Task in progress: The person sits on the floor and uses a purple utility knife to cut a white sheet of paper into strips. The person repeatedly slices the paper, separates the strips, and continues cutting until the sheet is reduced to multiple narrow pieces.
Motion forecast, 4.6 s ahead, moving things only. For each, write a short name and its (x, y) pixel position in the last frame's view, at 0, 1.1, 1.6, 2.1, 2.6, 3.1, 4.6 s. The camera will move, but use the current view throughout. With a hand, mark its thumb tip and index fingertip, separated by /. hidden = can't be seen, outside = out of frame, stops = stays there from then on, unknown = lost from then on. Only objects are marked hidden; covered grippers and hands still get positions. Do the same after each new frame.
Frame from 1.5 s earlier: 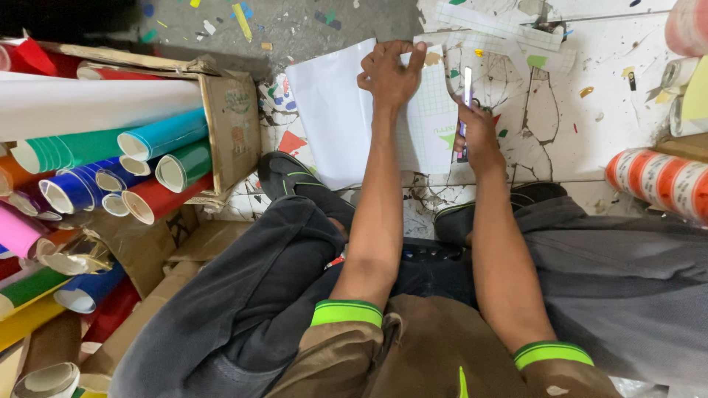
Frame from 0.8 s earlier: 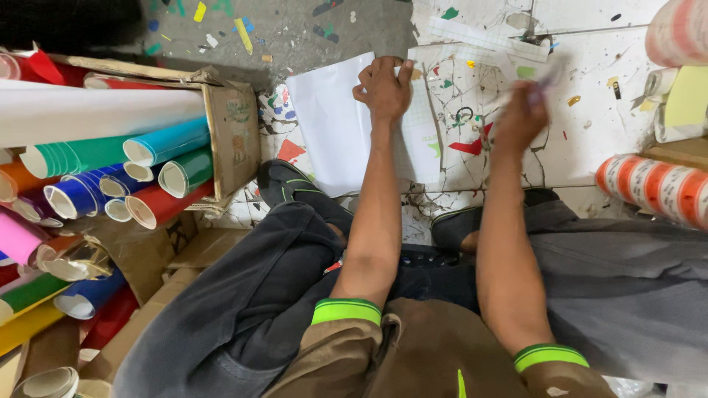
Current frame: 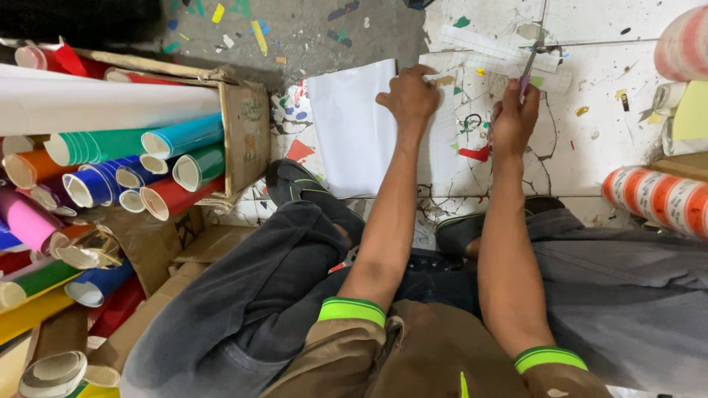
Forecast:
purple utility knife: (527, 75) (470, 103) (455, 102) (457, 104) (464, 117) (471, 129) (477, 146)
large white sheet with grid backing: (382, 130) (399, 153) (394, 158) (392, 156) (393, 156) (398, 156) (400, 153)
left hand: (426, 91)/(432, 76) (441, 140)/(443, 105) (442, 140)/(445, 93) (434, 128)/(446, 86) (428, 127)/(446, 87) (444, 135)/(452, 89) (464, 167)/(462, 114)
right hand: (515, 83)/(509, 89) (467, 114)/(472, 95) (454, 116)/(459, 93) (460, 117)/(461, 95) (465, 128)/(468, 106) (472, 144)/(474, 123) (478, 163)/(481, 142)

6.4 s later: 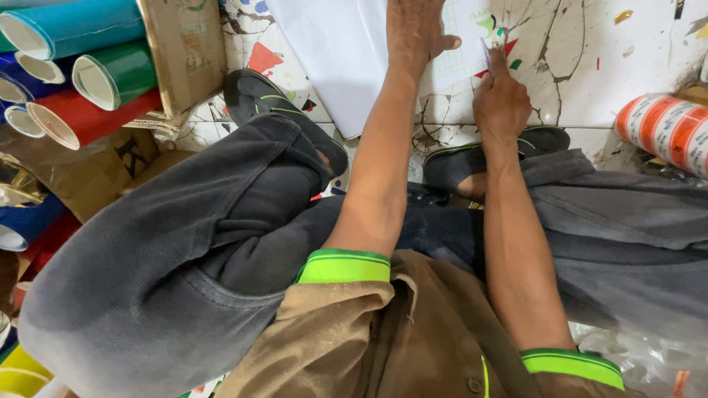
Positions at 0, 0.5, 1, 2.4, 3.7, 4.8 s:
purple utility knife: (487, 55) (494, 73) (494, 90) (504, 25) hidden outside
large white sheet with grid backing: hidden (384, 46) (387, 45) (370, 41) (347, 41) (369, 49)
narrow white paper strip: hidden hidden hidden hidden (421, 1) (453, 10)
right hand: (487, 75)/(497, 45) (493, 92)/(501, 67) (495, 109)/(498, 88) (484, 26)/(494, 30) (444, 1)/(431, 18) outside

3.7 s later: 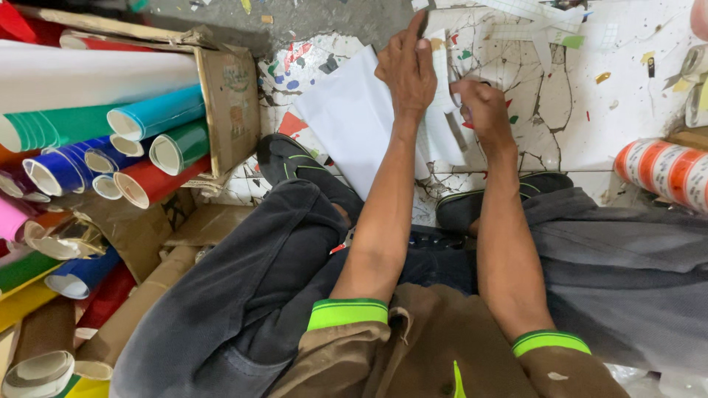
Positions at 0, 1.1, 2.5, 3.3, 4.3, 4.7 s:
purple utility knife: hidden (488, 73) (510, 92) (526, 82) (632, 6) (501, 74)
large white sheet with grid backing: (378, 116) (396, 119) (424, 130) stops
narrow white paper strip: (441, 80) (469, 85) (485, 75) (511, 60) (464, 42) (464, 42)
left hand: (423, 43)/(422, 17) (459, 62)/(457, 65) (462, 66)/(453, 52) (472, 99)/(451, 52) (450, 86)/(449, 60) (454, 80)/(453, 64)
right hand: (464, 83)/(453, 95) (471, 70)/(471, 72) (493, 101)/(502, 101) (518, 82)/(525, 84) (576, 24)/outside (480, 86)/(492, 84)

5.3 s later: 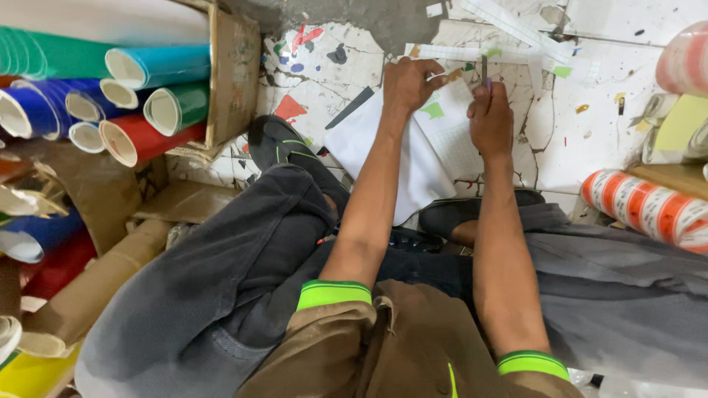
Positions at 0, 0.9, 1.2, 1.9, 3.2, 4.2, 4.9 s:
purple utility knife: (485, 77) (470, 86) (472, 87) (473, 84) (477, 94) (488, 96) (486, 88)
left hand: (447, 79)/(440, 73) (450, 72)/(449, 69) (454, 72)/(451, 69) (458, 70)/(456, 68) (463, 70)/(459, 72) (472, 69)/(467, 68) (472, 69)/(468, 67)
right hand: (484, 88)/(479, 93) (467, 91)/(472, 86) (467, 92)/(472, 88) (466, 84)/(473, 73) (469, 91)/(472, 96) (482, 94)/(483, 96) (482, 89)/(485, 93)

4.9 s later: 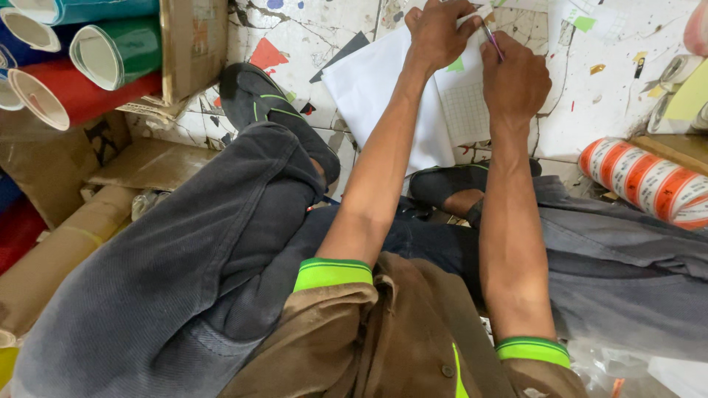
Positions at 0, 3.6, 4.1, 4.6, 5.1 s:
purple utility knife: (493, 42) (521, 136) (521, 156) (549, 109) (503, 103)
large white sheet with grid backing: (409, 91) hidden hidden (422, 125) (419, 119)
narrow white paper strip: hidden hidden hidden (473, 100) (467, 82)
right hand: (488, 44)/(492, 49) (512, 139)/(520, 131) (515, 157)/(523, 150) (539, 117)/(549, 113) (493, 110)/(508, 107)

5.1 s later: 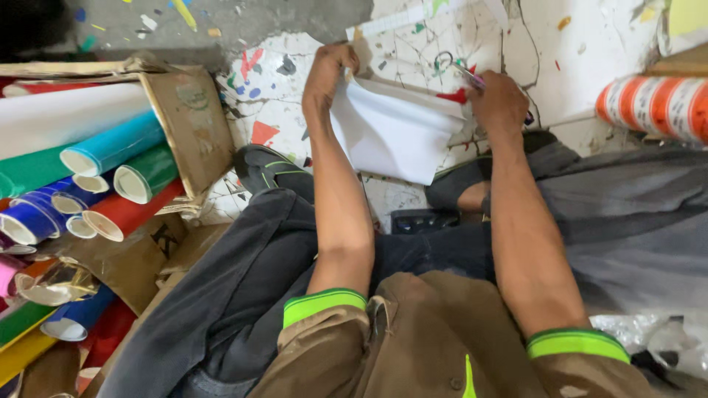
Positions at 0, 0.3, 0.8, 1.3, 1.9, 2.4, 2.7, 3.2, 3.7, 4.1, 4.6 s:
purple utility knife: (473, 80) (509, 17) (462, 41) (482, 11) outside (410, 4) (391, 28) (372, 29) outside (439, 25) (433, 51)
large white sheet with grid backing: (396, 127) (395, 116) (397, 91) (401, 68) (392, 50) (309, 9) (327, 22) (305, 27) (305, 18) (333, 70) (354, 84)
narrow white paper strip: (431, 75) (481, 8) hidden hidden hidden hidden hidden hidden hidden hidden hidden
left hand: (349, 60)/(353, 67) (373, 36)/(375, 38) (405, 24)/outside (434, 86)/(437, 58) (348, 112)/(360, 109) (285, 107)/(319, 55) (324, 99)/(329, 48) (353, 90)/(327, 56) (287, 95)/(267, 77) (287, 157)/(280, 146) (318, 75)/(310, 51)
right hand: (466, 90)/(480, 81) (489, 31)/(509, 16) (447, 52)/(461, 54) (464, 28)/(474, 36) (458, 4)/(466, 10) (401, 20)/(414, 23) (381, 32)/(384, 23) (361, 32)/(360, 24) outside (434, 35)/(439, 20) (434, 56)/(434, 45)

